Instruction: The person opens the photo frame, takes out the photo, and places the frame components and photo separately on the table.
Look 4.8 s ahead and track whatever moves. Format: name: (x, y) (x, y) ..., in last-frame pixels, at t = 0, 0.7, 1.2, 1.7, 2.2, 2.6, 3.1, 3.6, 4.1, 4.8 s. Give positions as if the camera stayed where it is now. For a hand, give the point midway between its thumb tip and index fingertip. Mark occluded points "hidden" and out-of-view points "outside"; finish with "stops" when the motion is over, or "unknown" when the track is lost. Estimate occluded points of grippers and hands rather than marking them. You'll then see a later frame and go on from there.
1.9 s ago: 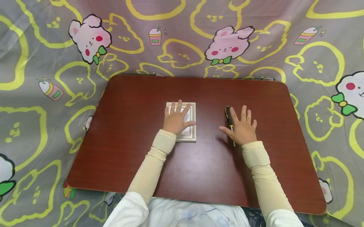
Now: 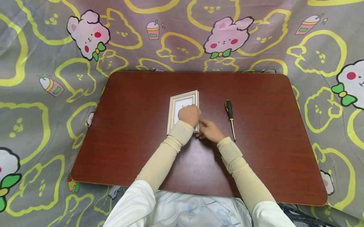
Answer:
small white photo frame: (184, 113) (184, 110) (186, 106) (193, 104) (197, 104) (200, 103) (200, 104) (199, 104) (198, 105) (197, 107)
left hand: (196, 111) (200, 101) (194, 96) (201, 95) (204, 95) (206, 94) (203, 95) (200, 93) (196, 93) (191, 96)
right hand: (197, 124) (196, 121) (196, 120) (197, 116) (199, 113) (196, 114) (200, 109) (202, 112) (203, 112) (205, 113)

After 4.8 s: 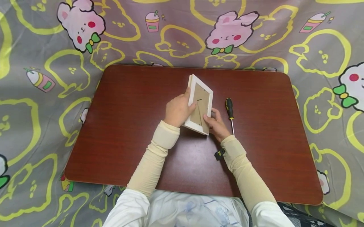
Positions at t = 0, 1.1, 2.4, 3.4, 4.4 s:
small white photo frame: (198, 105) (202, 106) (203, 109) (199, 116) (200, 116)
left hand: (192, 94) (188, 96) (187, 102) (186, 111) (189, 117)
right hand: (206, 112) (213, 110) (215, 110) (210, 117) (211, 118)

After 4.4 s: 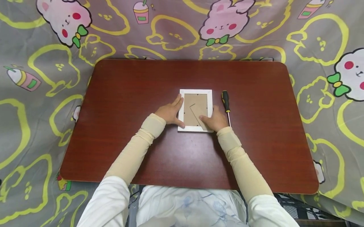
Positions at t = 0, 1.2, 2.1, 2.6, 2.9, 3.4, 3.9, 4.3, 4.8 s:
black and yellow screwdriver: (227, 110) (227, 110) (233, 104) (231, 95) (231, 89) (224, 84) (209, 106) (207, 108) (205, 113)
right hand: (206, 113) (223, 94) (231, 84) (234, 75) (234, 76) (234, 83) (219, 102) (218, 107) (211, 114)

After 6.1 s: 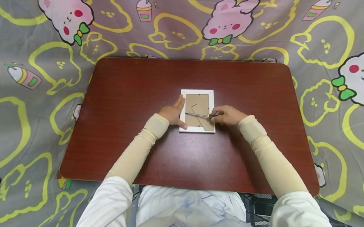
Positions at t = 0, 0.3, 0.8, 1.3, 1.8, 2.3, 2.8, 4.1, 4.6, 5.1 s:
black and yellow screwdriver: (207, 117) (207, 116) (206, 115) (206, 113) (201, 110) (196, 107) hidden (209, 98) (205, 100) (207, 101)
right hand: (212, 121) (212, 120) (212, 119) (211, 116) (206, 113) (202, 108) (190, 105) (214, 84) (205, 82) (206, 82)

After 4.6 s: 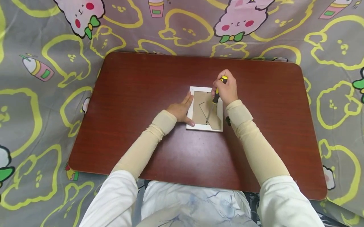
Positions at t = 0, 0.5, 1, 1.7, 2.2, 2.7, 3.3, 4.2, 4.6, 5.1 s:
black and yellow screwdriver: (216, 100) (216, 100) (212, 99) (212, 102) (216, 106) (220, 111) (220, 119) (216, 113) (213, 112) (210, 110)
right hand: (216, 81) (217, 81) (210, 81) (209, 84) (213, 96) (214, 108) (213, 119) (215, 121) (212, 119) (209, 116)

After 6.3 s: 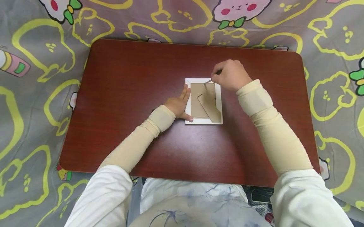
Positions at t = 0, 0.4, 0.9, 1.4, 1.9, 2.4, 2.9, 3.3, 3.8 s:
black and yellow screwdriver: (217, 74) (213, 71) (217, 77) (208, 86) (198, 96) (199, 96) (198, 94) (196, 93) (200, 92)
right hand: (214, 76) (213, 66) (215, 70) (197, 81) (182, 91) (181, 93) (178, 87) (177, 87) (185, 88)

